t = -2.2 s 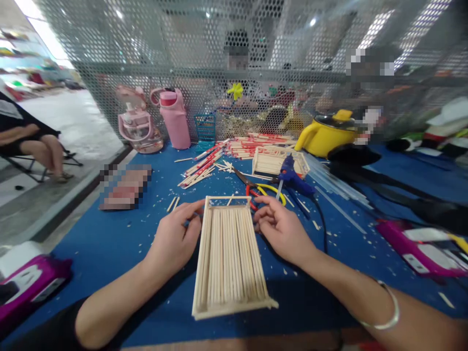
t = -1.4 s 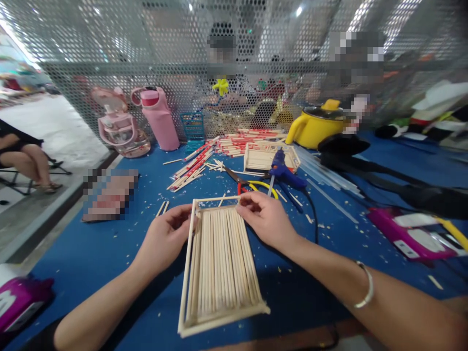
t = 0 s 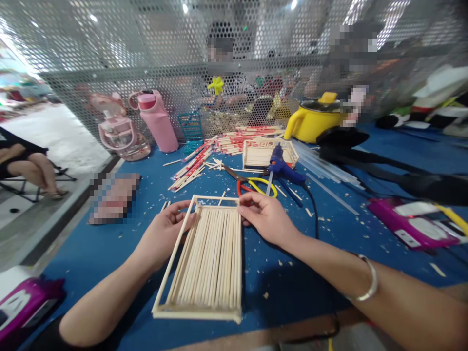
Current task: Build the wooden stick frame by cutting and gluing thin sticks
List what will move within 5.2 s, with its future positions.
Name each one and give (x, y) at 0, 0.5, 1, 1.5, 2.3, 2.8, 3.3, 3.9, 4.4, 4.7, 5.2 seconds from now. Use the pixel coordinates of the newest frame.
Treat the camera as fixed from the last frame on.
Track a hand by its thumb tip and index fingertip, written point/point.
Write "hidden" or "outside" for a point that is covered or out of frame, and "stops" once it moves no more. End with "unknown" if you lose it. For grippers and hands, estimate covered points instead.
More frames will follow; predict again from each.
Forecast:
wooden stick tray frame: (207, 257) (209, 252) (196, 234) (196, 231) (211, 220) stops
left hand: (202, 212)/(198, 204) (195, 206)/(193, 204) (180, 193)/(177, 187) (157, 286)/(155, 247) (179, 258)/(169, 213) (181, 227)/(184, 217) (186, 225)/(189, 216) (184, 227)/(179, 210) (172, 217)/(171, 216) (173, 202)/(175, 206) (180, 209)/(185, 199)
right hand: (237, 208)/(238, 205) (240, 210)/(238, 200) (252, 218)/(241, 202) (259, 225)/(245, 210) (251, 218)/(248, 205) (242, 214)/(244, 203) (245, 213)/(245, 202) (248, 208)/(250, 203) (273, 178)/(275, 178) (259, 193)/(257, 194) (252, 197)/(249, 195)

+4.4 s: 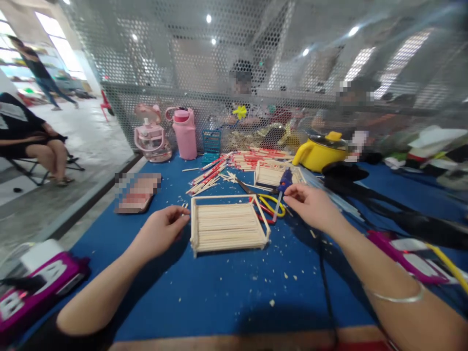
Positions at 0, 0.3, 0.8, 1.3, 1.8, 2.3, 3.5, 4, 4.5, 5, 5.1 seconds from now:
wooden stick tray frame: (228, 224) (228, 224) (228, 225) (218, 220) (217, 218) (213, 214) (215, 220) stops
left hand: (194, 218)/(191, 217) (195, 205)/(194, 209) (204, 212)/(204, 204) (203, 209)/(201, 201) (191, 198)/(191, 184) (235, 209)/(239, 205) (241, 229)/(250, 223) (241, 230)/(248, 224) (239, 227)/(243, 221) (237, 224)/(240, 218) (236, 224)/(240, 219)
right hand: (285, 197)/(286, 198) (271, 209)/(269, 209) (265, 211)/(262, 209) (265, 242)/(265, 237) (251, 245)/(257, 248) (252, 240)/(258, 240) (252, 237)/(253, 240) (264, 216)/(256, 214) (258, 218)/(246, 220) stops

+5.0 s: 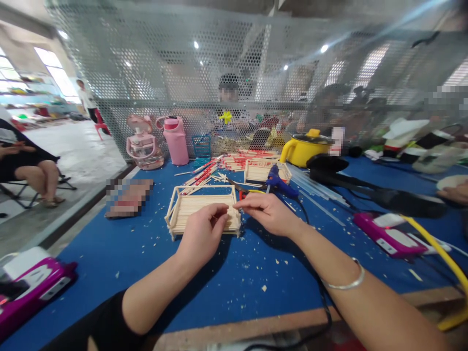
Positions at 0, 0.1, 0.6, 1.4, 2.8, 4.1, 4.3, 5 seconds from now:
wooden stick tray frame: (204, 212) (204, 211) (203, 210) (204, 212) (205, 210) (217, 227) (220, 217) (217, 211)
left hand: (226, 214)/(229, 209) (225, 214)/(229, 210) (228, 218)/(228, 192) (224, 210)/(223, 202) (228, 239)/(234, 210) (200, 225)/(189, 223) (204, 212)/(194, 211) (193, 218)/(194, 218)
right hand: (244, 207)/(231, 209) (244, 207)/(232, 210) (245, 207)/(230, 208) (243, 207)/(232, 207) (249, 207)/(242, 182) (258, 232)/(241, 226) (257, 234)/(241, 227) (246, 206)/(244, 202)

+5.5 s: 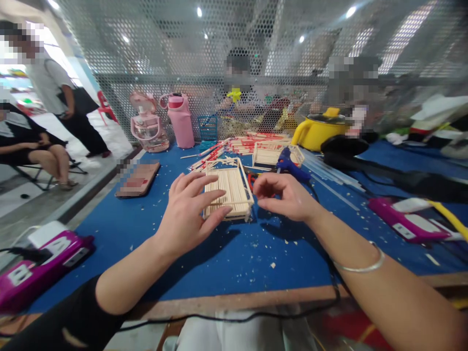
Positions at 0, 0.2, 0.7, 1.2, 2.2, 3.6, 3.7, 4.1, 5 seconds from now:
left hand: (227, 208)/(225, 195) (232, 206)/(230, 199) (229, 205)/(231, 203) (230, 206)/(231, 197) (208, 211)/(201, 210) (180, 195)/(176, 204) (182, 196)/(178, 206) (188, 167)/(182, 177) (157, 167)/(154, 160)
right hand: (259, 203)/(258, 199) (255, 205)/(256, 201) (251, 202)/(255, 202) (250, 203)/(254, 202) (250, 203)/(255, 201) (260, 192)/(275, 193) (260, 191)/(274, 194) (259, 191)/(273, 194) (261, 175)/(264, 178)

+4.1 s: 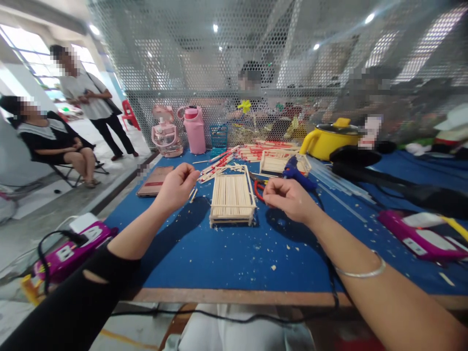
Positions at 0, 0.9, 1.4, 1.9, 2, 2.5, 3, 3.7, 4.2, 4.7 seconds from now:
left hand: (200, 172)/(194, 181) (174, 172)/(172, 165) (199, 184)/(202, 187) (216, 210)/(210, 199) (219, 214)/(210, 207) (216, 208)/(212, 210) (216, 210)/(211, 204) (217, 216)/(207, 203) (182, 179)/(183, 175) (185, 171)/(188, 184)
right hand: (263, 196)/(275, 200) (265, 182)/(268, 185) (262, 184)/(264, 185) (242, 203)/(235, 198) (235, 207)/(225, 201) (229, 206)/(226, 207) (228, 207)/(226, 208) (228, 207)/(225, 209) (259, 186)/(261, 162) (269, 182)/(266, 180)

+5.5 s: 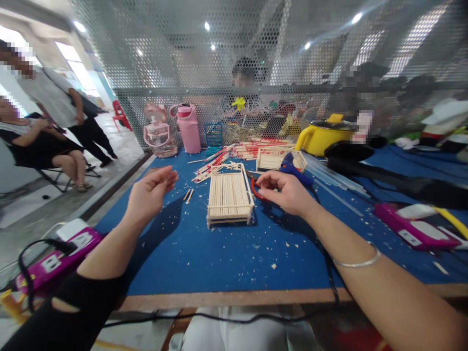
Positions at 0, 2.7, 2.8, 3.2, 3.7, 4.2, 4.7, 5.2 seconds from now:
right hand: (259, 192)/(258, 187) (353, 300)/(410, 234) outside/(312, 323) (314, 308)/(298, 311) (314, 300)/(302, 280) (267, 188)/(258, 181) (259, 206)/(263, 206) (255, 206)/(258, 208)

